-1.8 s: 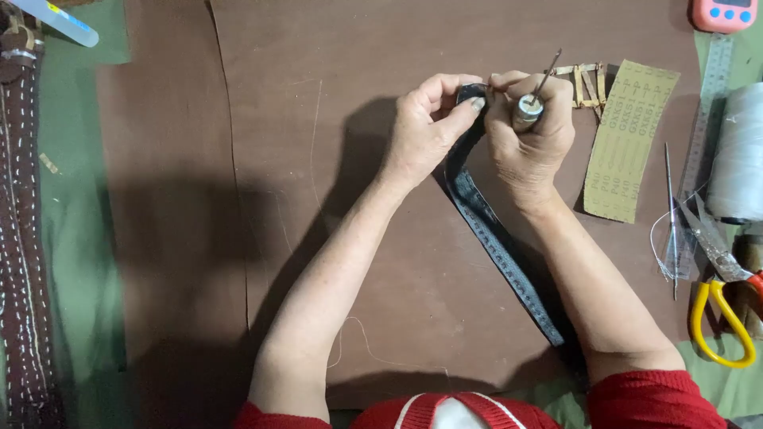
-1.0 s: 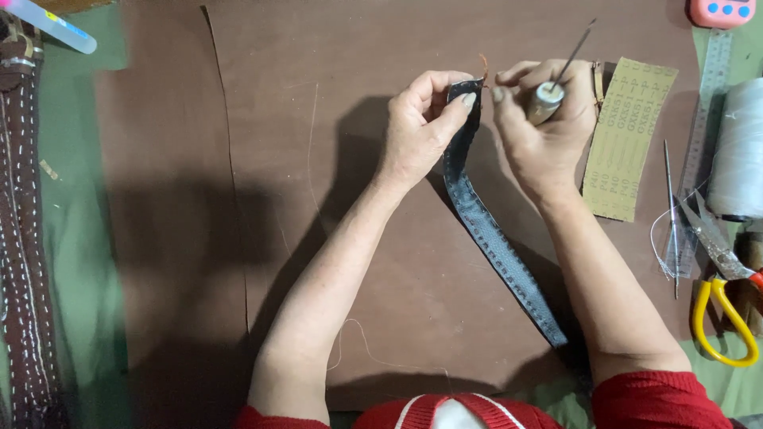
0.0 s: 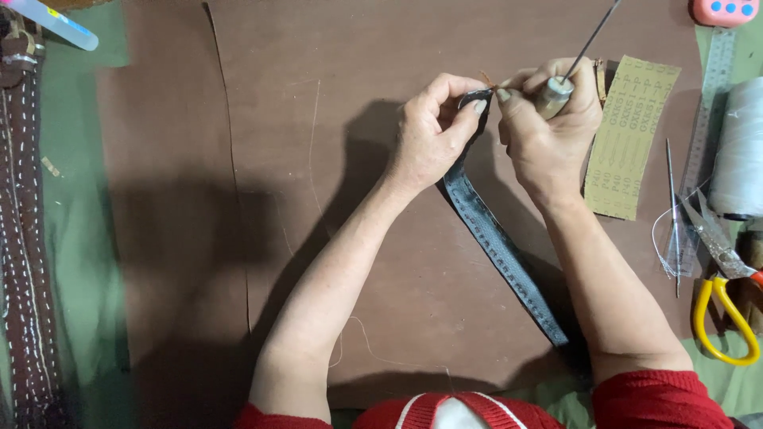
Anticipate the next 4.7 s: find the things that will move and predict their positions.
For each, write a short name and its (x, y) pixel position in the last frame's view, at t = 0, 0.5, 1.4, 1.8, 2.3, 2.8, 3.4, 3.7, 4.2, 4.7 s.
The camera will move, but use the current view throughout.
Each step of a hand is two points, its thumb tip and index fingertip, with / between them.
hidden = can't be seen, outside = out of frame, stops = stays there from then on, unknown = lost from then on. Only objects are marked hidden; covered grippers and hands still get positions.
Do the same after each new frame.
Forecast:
wooden-handled awl: (559, 87) (562, 87) (557, 86) (541, 92) (544, 85) hidden hidden hidden (494, 102) (525, 97)
left hand: (477, 104)/(484, 95) (474, 97)/(485, 84) (480, 97)/(490, 78) (480, 93)/(476, 89) (472, 91)/(479, 73) (464, 86)/(471, 69) (458, 85)/(468, 70) (461, 89)/(471, 78) (472, 92)/(480, 82) (492, 98)/(496, 92)
right hand: (504, 91)/(534, 89) (508, 85)/(521, 63) (499, 87)/(505, 94) (484, 89)/(498, 99) (495, 82)/(505, 75) (491, 94)/(487, 78) (476, 103)/(474, 90) (471, 105)/(469, 91) (515, 82)/(500, 70) (506, 95)/(530, 94)

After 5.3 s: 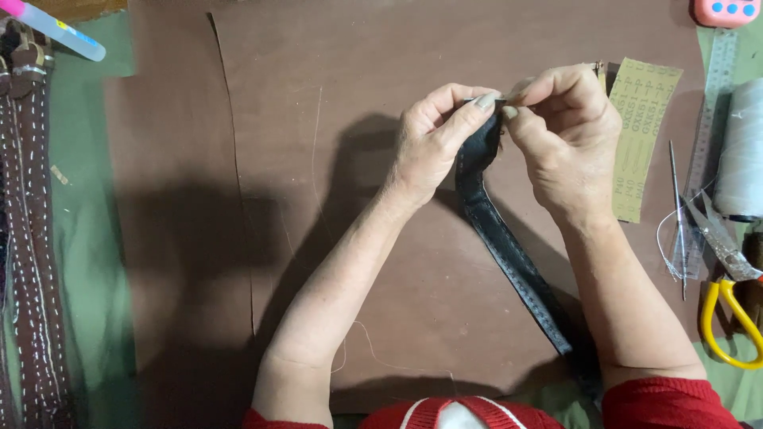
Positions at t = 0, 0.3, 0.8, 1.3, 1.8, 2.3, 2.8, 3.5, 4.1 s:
wooden-handled awl: (525, 105) (499, 107) hidden hidden hidden hidden hidden hidden (466, 110)
left hand: (489, 100)/(499, 102) (474, 89)/(484, 84) (458, 85)/(470, 83) (460, 100)/(475, 89) (461, 102)/(476, 91) (464, 106)/(472, 79) (462, 103)/(467, 75) (469, 109)/(476, 80) (441, 83)/(444, 93)
right hand: (508, 109)/(526, 103) (497, 114)/(493, 73) (476, 116)/(478, 87) (465, 122)/(458, 101) (461, 120)/(454, 106) (464, 119)/(455, 98) (469, 124)/(452, 112) (478, 122)/(464, 100) (471, 129)/(454, 119)

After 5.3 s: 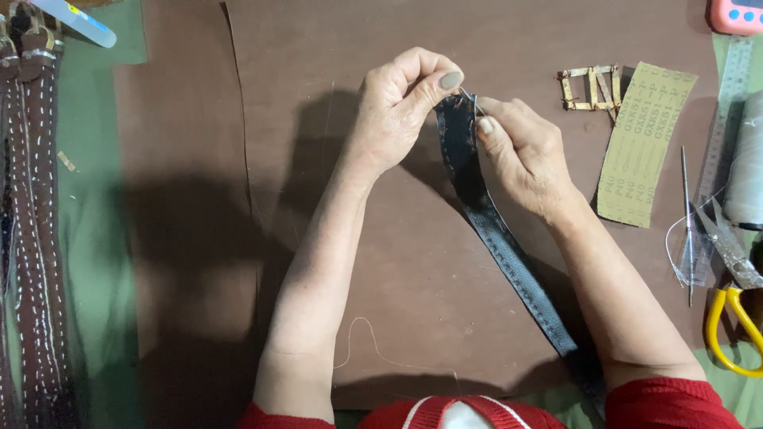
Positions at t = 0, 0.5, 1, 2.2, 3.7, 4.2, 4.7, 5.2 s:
black leather strap: (498, 238) (495, 238) (498, 237) (514, 240) (497, 235) stops
wooden-handled awl: (480, 112) (485, 110) (498, 103) (505, 106) (488, 108) (496, 99) (496, 99) (511, 94)
left hand: (456, 71)/(455, 89) (452, 71)/(450, 88) (456, 73)/(455, 85) (476, 81)/(471, 85) (458, 69)/(452, 77) (484, 100)/(473, 36) (474, 94)/(484, 69) (472, 97)/(483, 77)
right hand: (484, 124)/(467, 106) (480, 127)/(477, 96) (494, 106)/(502, 90) (511, 116)/(505, 86) (473, 124)/(477, 115) (495, 109)/(491, 82) (499, 113)/(484, 90) (500, 93)/(509, 83)

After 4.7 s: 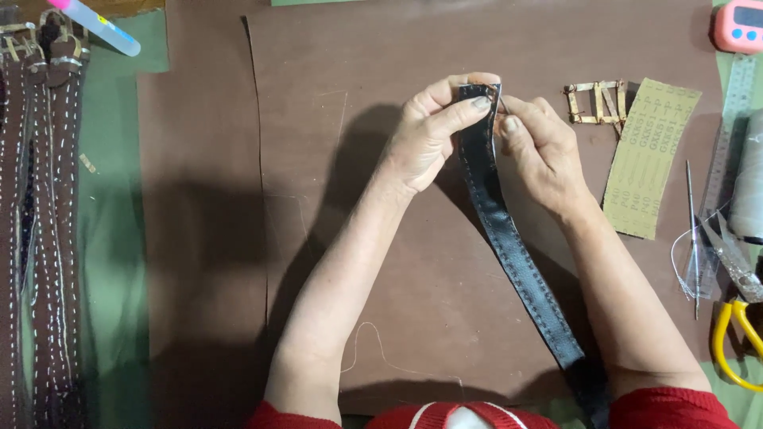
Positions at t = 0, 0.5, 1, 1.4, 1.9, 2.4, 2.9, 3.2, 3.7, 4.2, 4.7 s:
black leather strap: (507, 243) (503, 244) (505, 244) (499, 244) (489, 240) (521, 265) (533, 272) (536, 270) (535, 269) (520, 256) (522, 257)
wooden-handled awl: (505, 111) (520, 106) (526, 108) (508, 128) (582, 92) (592, 124) (603, 125) (615, 130) (603, 135) (603, 100) (544, 100)
left hand: (484, 105)/(494, 82) (482, 109)/(493, 89) (480, 112)/(495, 96) (475, 105)/(486, 84) (464, 85)/(451, 49) (521, 130)/(500, 113) (518, 136)/(518, 120) (509, 130)/(508, 115) (526, 140)/(524, 117) (511, 109)/(503, 76) (506, 103)/(524, 84)
right hand: (508, 124)/(494, 102) (509, 105)/(518, 96) (518, 104)/(527, 99) (500, 140)/(501, 131) (568, 84)/(573, 78) (544, 133)/(576, 114) (556, 128)/(583, 115) (561, 128)/(594, 118) (570, 119)/(589, 118) (609, 90)/(604, 43) (542, 104)/(541, 84)

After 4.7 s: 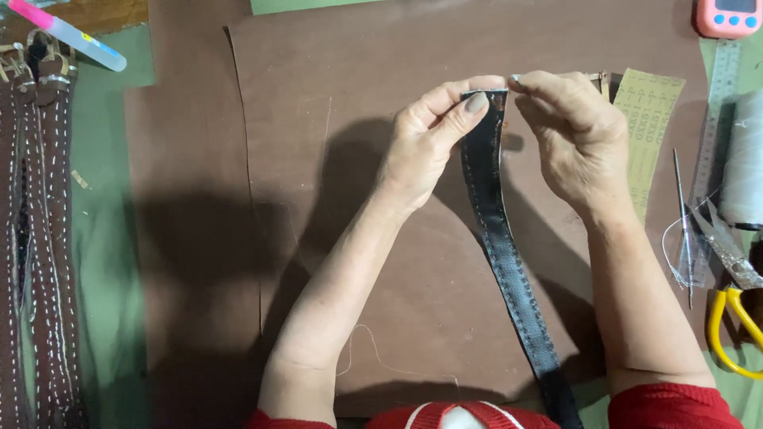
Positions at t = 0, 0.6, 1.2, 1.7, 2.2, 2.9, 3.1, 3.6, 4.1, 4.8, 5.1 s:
black leather strap: (505, 256) (500, 259) (487, 261) (500, 263) (497, 262) stops
wooden-handled awl: (521, 98) (527, 112) (566, 127) (560, 128) (527, 117) (511, 135) (498, 150) (502, 155) (512, 158) stops
left hand: (482, 102)/(499, 83) (497, 109)/(510, 87) (502, 128)/(516, 99) (499, 116)/(510, 99) (494, 115)/(509, 105) (501, 130)/(503, 128) (494, 124)/(496, 125) (500, 120)/(498, 128) (509, 123)/(513, 126) (503, 114)/(500, 132) (503, 114)/(499, 130)
right hand: (519, 102)/(516, 81) (507, 110)/(524, 91) (529, 105)/(534, 105) (569, 90)/(563, 77) (541, 95)/(532, 115) (521, 119)/(497, 134) (522, 118)/(494, 128) (511, 112)/(502, 124) (524, 116)/(525, 125) stops

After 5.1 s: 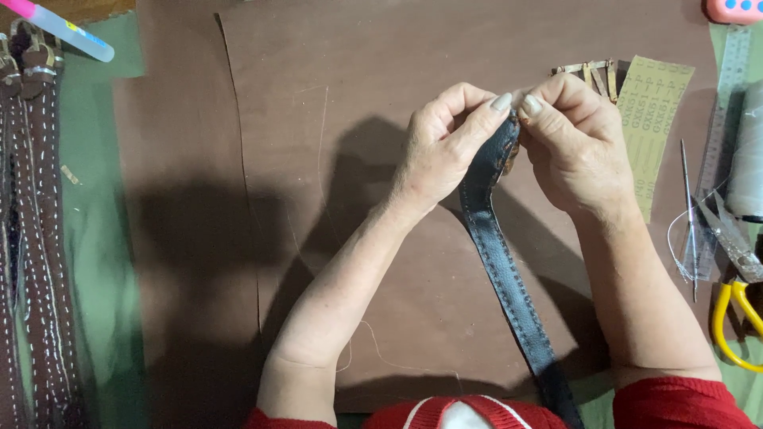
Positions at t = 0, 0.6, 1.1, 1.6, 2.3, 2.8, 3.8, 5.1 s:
black leather strap: (496, 257) (496, 258) (495, 256) (498, 256) (518, 314) (551, 364) (493, 250) (511, 336)
wooden-handled awl: (513, 150) (512, 157) (512, 156) (511, 155) (506, 165) (525, 226) (532, 232) (509, 277)
left hand: (507, 104)/(502, 120) (513, 103)/(504, 126) (522, 101)/(525, 113) (503, 93)/(517, 103) (523, 199)/(485, 156) (481, 214)/(473, 194) (458, 200)/(456, 169) (454, 252)/(452, 199)
right hand: (526, 105)/(529, 118) (527, 104)/(523, 122) (528, 98)/(517, 121) (531, 89)/(517, 112) (517, 192)/(500, 158) (534, 241)/(511, 199) (536, 243)/(526, 199) (520, 287)/(497, 255)

